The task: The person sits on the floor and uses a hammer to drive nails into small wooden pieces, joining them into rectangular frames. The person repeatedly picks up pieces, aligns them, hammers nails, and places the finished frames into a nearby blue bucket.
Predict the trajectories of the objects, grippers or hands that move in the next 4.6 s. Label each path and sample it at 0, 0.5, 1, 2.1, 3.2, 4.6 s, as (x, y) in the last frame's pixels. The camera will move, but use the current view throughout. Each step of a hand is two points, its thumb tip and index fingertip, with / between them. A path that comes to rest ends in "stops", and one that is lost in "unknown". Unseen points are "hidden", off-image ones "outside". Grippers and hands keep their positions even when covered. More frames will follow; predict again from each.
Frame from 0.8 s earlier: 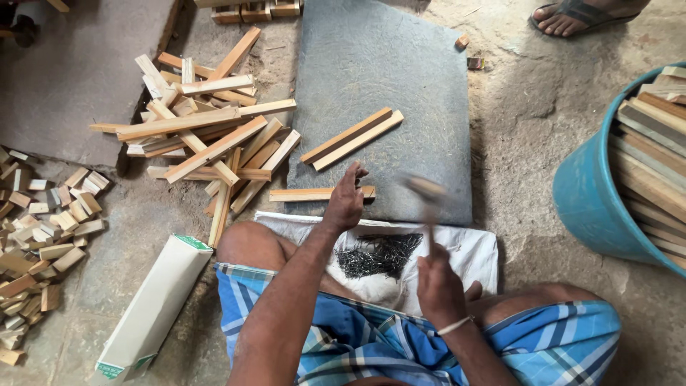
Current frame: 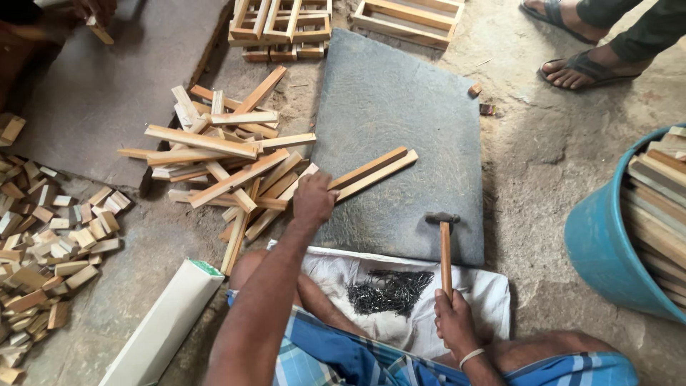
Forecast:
hammer with wooden handle: (446, 257) (446, 259) (421, 273) (431, 258) (437, 249) (416, 276)
reddish-brown wooden strip: (366, 169) (359, 228) (341, 231) (327, 222) (325, 223) (330, 233)
left hand: (335, 188)/(328, 174) (315, 221)/(318, 209) (402, 312)/(407, 304) (377, 221)/(378, 210) (380, 225)/(384, 212) (389, 290)/(388, 278)
right hand: (437, 292)/(439, 303) (437, 293)/(439, 306) (424, 310)/(424, 320) (427, 294)/(428, 302) (441, 299)/(448, 299) (424, 314)/(430, 325)

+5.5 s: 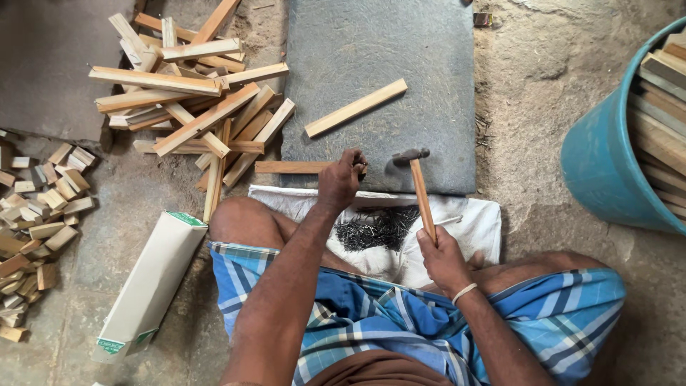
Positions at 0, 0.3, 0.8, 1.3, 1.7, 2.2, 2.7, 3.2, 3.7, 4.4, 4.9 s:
hammer with wooden handle: (421, 195) (408, 187) (442, 204) (444, 200) (442, 197) stops
reddish-brown wooden strip: (308, 167) (304, 166) (309, 168) (283, 161) (163, 81) stops
pale yellow wooden strip: (356, 108) (356, 108) (356, 108) (356, 108) (360, 109) (346, 162) (347, 160) (347, 178) (342, 172) (340, 171) (338, 167)
left hand: (360, 165)/(359, 156) (358, 162)/(357, 157) (347, 166)/(349, 143) (308, 153)/(326, 147) (323, 133)/(315, 113) (308, 161)/(309, 157) (336, 170)/(342, 159) (346, 190)/(347, 183) (336, 177)/(339, 164) (340, 178)/(340, 163) (330, 174)/(334, 159)
right hand: (417, 232)/(419, 239) (417, 235)/(428, 227) (426, 238)/(436, 231) (436, 234)/(435, 245) (432, 234)/(433, 245) (434, 232)/(435, 243) stops

